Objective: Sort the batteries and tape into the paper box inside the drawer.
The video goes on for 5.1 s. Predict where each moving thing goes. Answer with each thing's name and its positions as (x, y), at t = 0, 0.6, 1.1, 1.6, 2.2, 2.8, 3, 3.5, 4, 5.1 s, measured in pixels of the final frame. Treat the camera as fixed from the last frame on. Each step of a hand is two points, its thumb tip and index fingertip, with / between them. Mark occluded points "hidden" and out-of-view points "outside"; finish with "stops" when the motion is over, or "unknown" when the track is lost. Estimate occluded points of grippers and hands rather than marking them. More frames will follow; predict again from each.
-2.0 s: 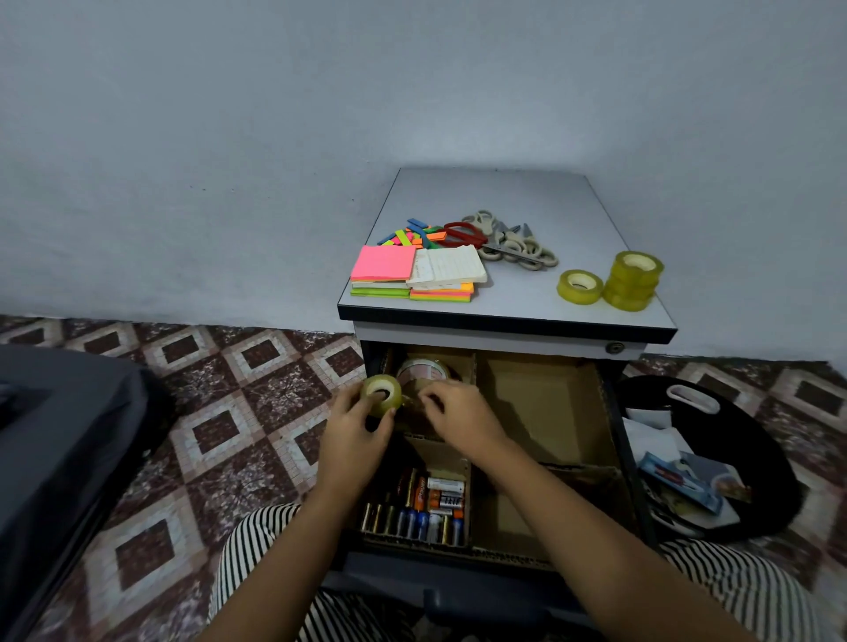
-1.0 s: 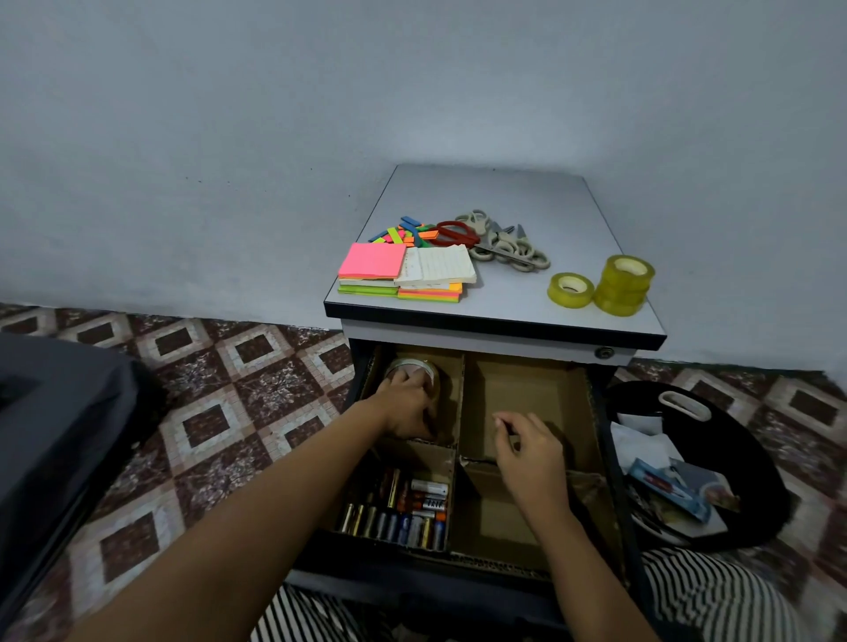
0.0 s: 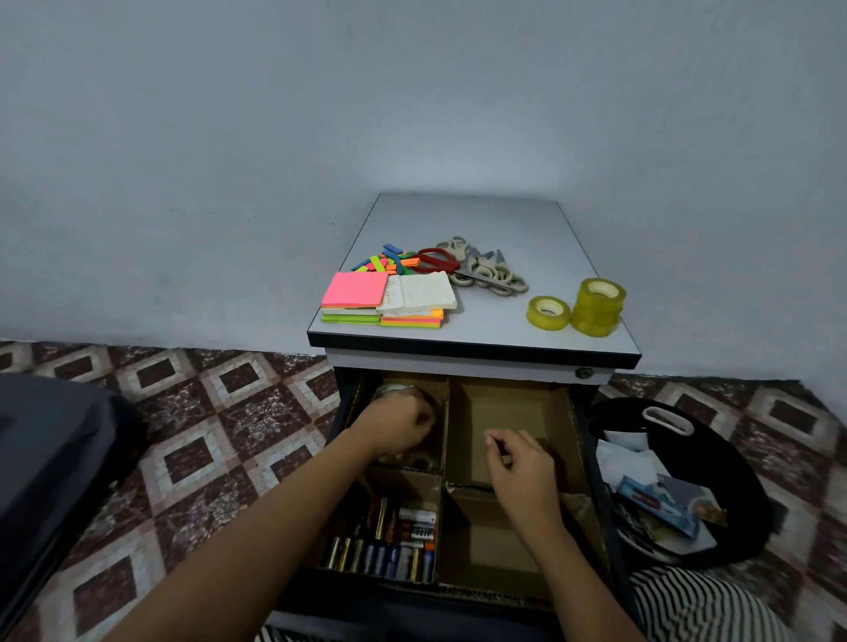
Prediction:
small yellow tape roll: (548, 312) (553, 312) (546, 313) (433, 420) hidden hidden hidden hidden hidden hidden
small yellow tape roll: (601, 294) (600, 293) (602, 288) (533, 378) (502, 432) (503, 433) (502, 434) (500, 436) (429, 421) hidden
left hand: (433, 420)/(433, 418) (541, 323)/(543, 305) (551, 328)/(534, 313) (441, 442)/(432, 399) (419, 456)/(414, 435) (412, 446)/(404, 458) (410, 445)/(402, 463) (418, 449)/(419, 444) (345, 424)/(341, 397) (346, 425)/(339, 399)
right hand: (489, 438)/(482, 428) (596, 302)/(606, 279) (593, 306)/(601, 287) (527, 404)/(533, 382) (495, 465)/(499, 438) (497, 465)/(498, 441) (496, 465)/(498, 440) (493, 466)/(495, 440) (432, 442)/(425, 418) (382, 454)/(370, 449)

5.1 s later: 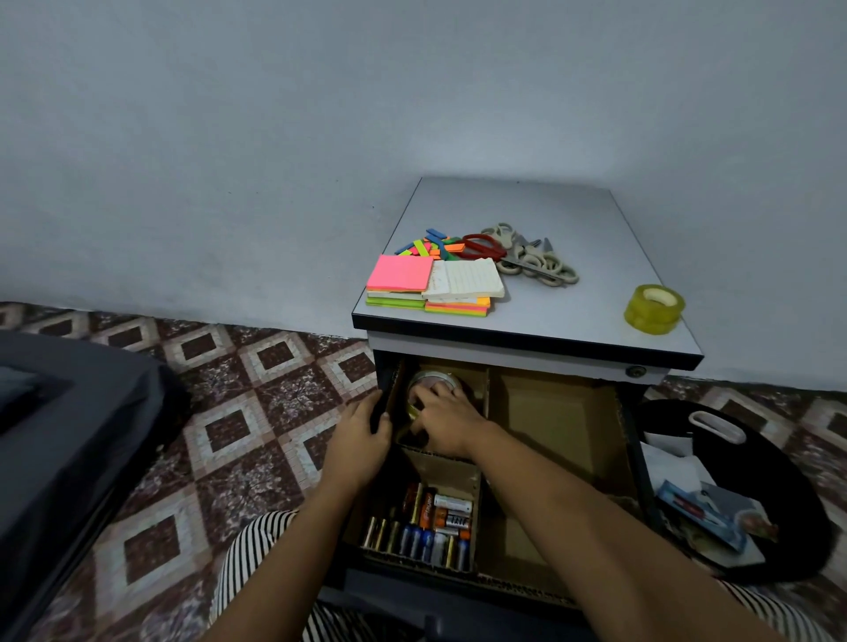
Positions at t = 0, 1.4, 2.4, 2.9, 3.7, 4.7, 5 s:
small yellow tape roll: (658, 302) (654, 300) (558, 349) (527, 426) (531, 432) (457, 406) (411, 428)
small yellow tape roll: (651, 319) (642, 316) (543, 368) (453, 420) (461, 438) stops
left hand: (385, 409)/(378, 383) (623, 311)/(619, 282) (556, 383)/(538, 338) (466, 441)/(445, 395) (454, 446)/(456, 411) (380, 408)/(368, 381) (382, 408)/(374, 389)
right hand: (418, 440)/(407, 434) (638, 318)/(652, 295) (549, 374)/(552, 346) (517, 452)/(522, 426) (521, 457)/(527, 430) (460, 428)/(454, 403) (421, 440)/(410, 422)

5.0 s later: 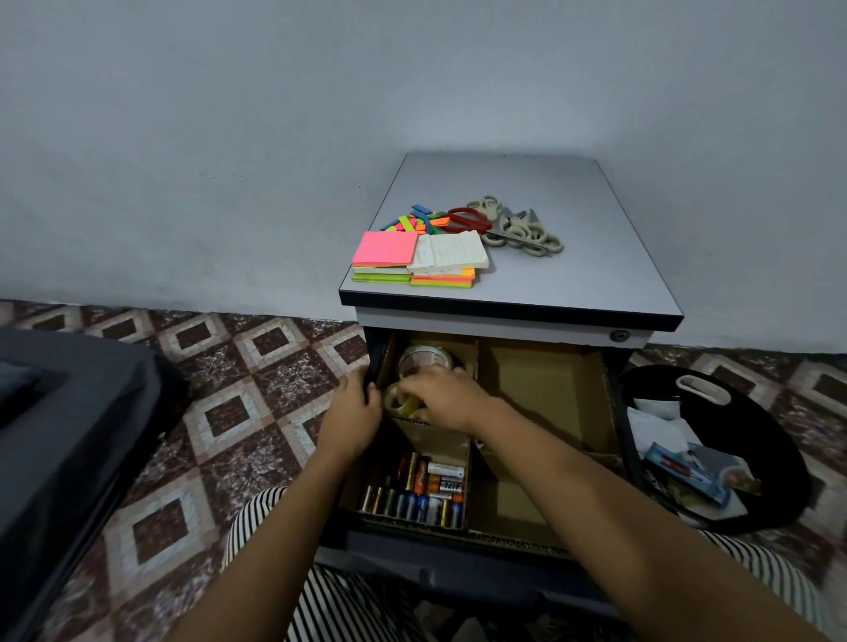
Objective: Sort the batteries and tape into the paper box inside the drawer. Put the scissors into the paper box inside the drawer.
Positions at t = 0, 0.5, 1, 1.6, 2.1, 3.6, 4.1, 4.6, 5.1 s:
red-handled scissors: (486, 228) (486, 228) (486, 228) (486, 228) (473, 213) (560, 285) (549, 378) (557, 390) (566, 390)
left hand: (374, 382)/(366, 365) (373, 382)/(366, 363) (372, 382)/(365, 365) (379, 375)/(376, 353) (499, 238)/(501, 229) (559, 288)/(565, 288) (547, 384)/(555, 383) (554, 400)/(558, 402) (552, 393)/(553, 404)
right hand: (413, 411)/(401, 394) (415, 416)/(398, 403) (418, 408)/(398, 397) (417, 377)/(409, 366) (532, 229)/(533, 219) (585, 365)/(587, 358) (556, 404)/(554, 404) (558, 421)/(558, 422) (577, 418)/(562, 417)

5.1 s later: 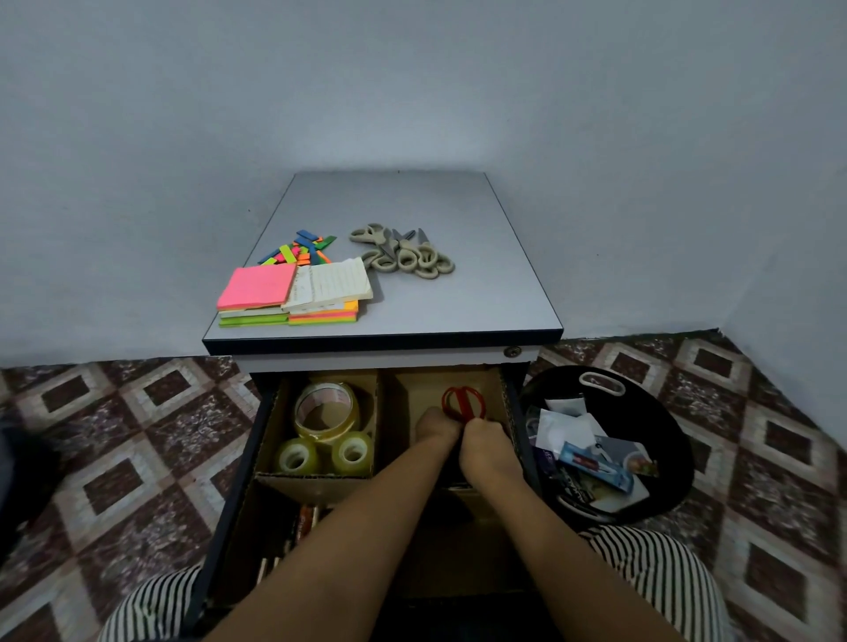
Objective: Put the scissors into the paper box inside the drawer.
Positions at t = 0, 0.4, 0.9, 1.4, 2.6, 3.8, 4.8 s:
cream-handled scissors: (376, 238) (376, 238) (376, 238) hidden (399, 216) (385, 415) (374, 421)
cream-handled scissors: (412, 253) (412, 253) (412, 253) (412, 253) (430, 250) (434, 441) (410, 463)
left hand: (460, 415)/(462, 425) (462, 415)/(462, 426) (440, 353)/(448, 368) (385, 238)/(389, 252) (379, 231)/(374, 230) (369, 446)/(380, 439) (362, 448)/(375, 439)
right hand: (482, 440)/(471, 439) (481, 437)/(469, 437) (451, 355)/(444, 345) (425, 247)/(427, 247) (429, 246)/(432, 253) (428, 438)/(427, 429) (415, 458)/(413, 455)

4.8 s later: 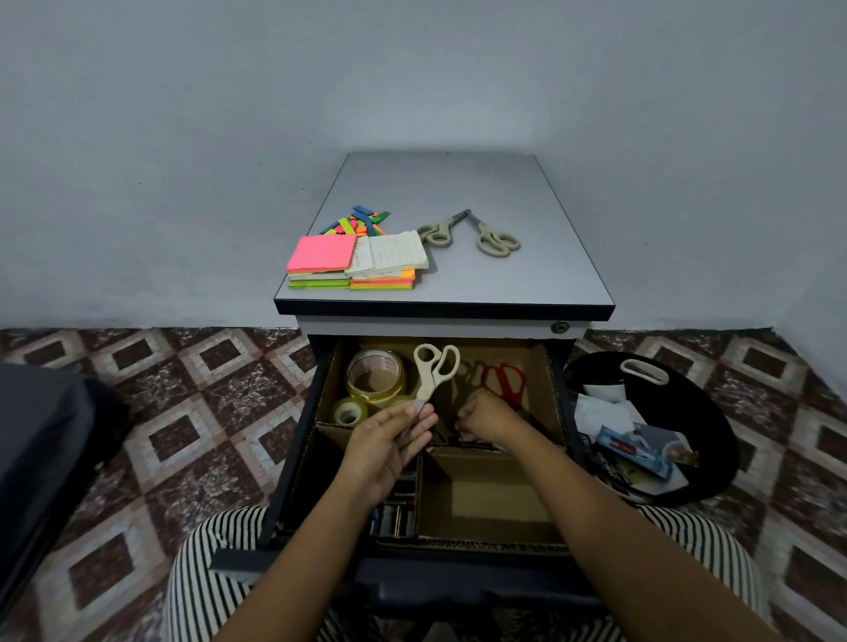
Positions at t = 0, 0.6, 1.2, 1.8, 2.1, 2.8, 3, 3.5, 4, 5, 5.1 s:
cream-handled scissors: (427, 381) (429, 384) (462, 375) (464, 413) (463, 414) (466, 419) stops
cream-handled scissors: (442, 229) (442, 229) (442, 229) (442, 229) (442, 229) (442, 229) (442, 229) (442, 229) (454, 218) (464, 223) (472, 216)
cream-handled scissors: (490, 236) (490, 236) (490, 236) (490, 236) (490, 236) (490, 236) (490, 236) (490, 236) (485, 233) (518, 235) (526, 233)
left hand: (414, 407)/(426, 399) (415, 406)/(426, 401) (432, 392)/(435, 382) (416, 408)/(418, 399) (416, 409)/(417, 404) (418, 411)/(419, 404) (416, 411)/(419, 404) (445, 265)/(447, 259) (446, 229)/(447, 219) (471, 239)/(465, 237) (480, 234)/(474, 232)
right hand: (459, 424)/(458, 420) (455, 383)/(446, 391) (468, 375)/(464, 372) (477, 412)/(470, 410) (470, 429)/(474, 411) (477, 441)/(479, 423) (472, 433)/(487, 434) (478, 284)/(479, 293) (491, 230)/(496, 238) (510, 243)/(518, 246) (517, 244)/(526, 239)

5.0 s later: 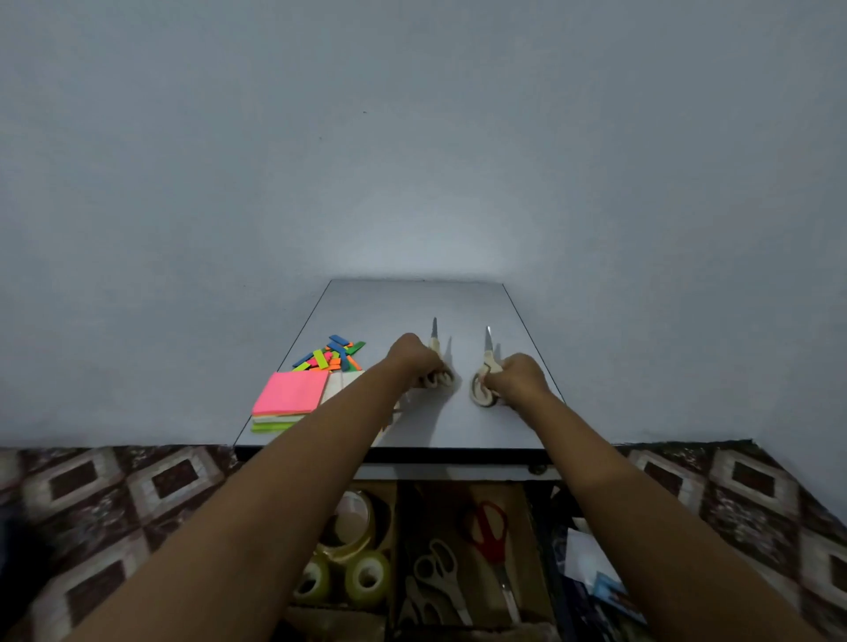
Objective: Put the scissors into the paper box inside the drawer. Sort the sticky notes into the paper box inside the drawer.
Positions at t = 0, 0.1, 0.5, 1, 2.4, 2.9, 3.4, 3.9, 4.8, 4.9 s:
cream-handled scissors: (435, 360) (443, 355) (434, 438) (421, 561) (442, 568) (443, 517) (440, 518) (436, 520) (428, 526) (428, 526)
cream-handled scissors: (488, 371) (496, 372) (497, 460) (480, 575) hidden (473, 604) stops
left hand: (443, 375)/(437, 373) (451, 371)/(445, 371) (438, 456)/(438, 446) (426, 571)/(429, 563) (452, 582)/(447, 564) (404, 536)/(410, 516) (400, 552)/(398, 518) (361, 532)/(370, 511) (298, 388)/(258, 393) (298, 390)/(255, 391)
right hand: (481, 378)/(490, 381) (488, 381)/(497, 377) (500, 467)/(499, 454) (493, 570)/(486, 571) (447, 562)/(445, 562) (442, 519)/(440, 517) (460, 525)/(456, 529) (422, 517)/(427, 520) (384, 387)/(403, 392) (385, 391)/(402, 394)

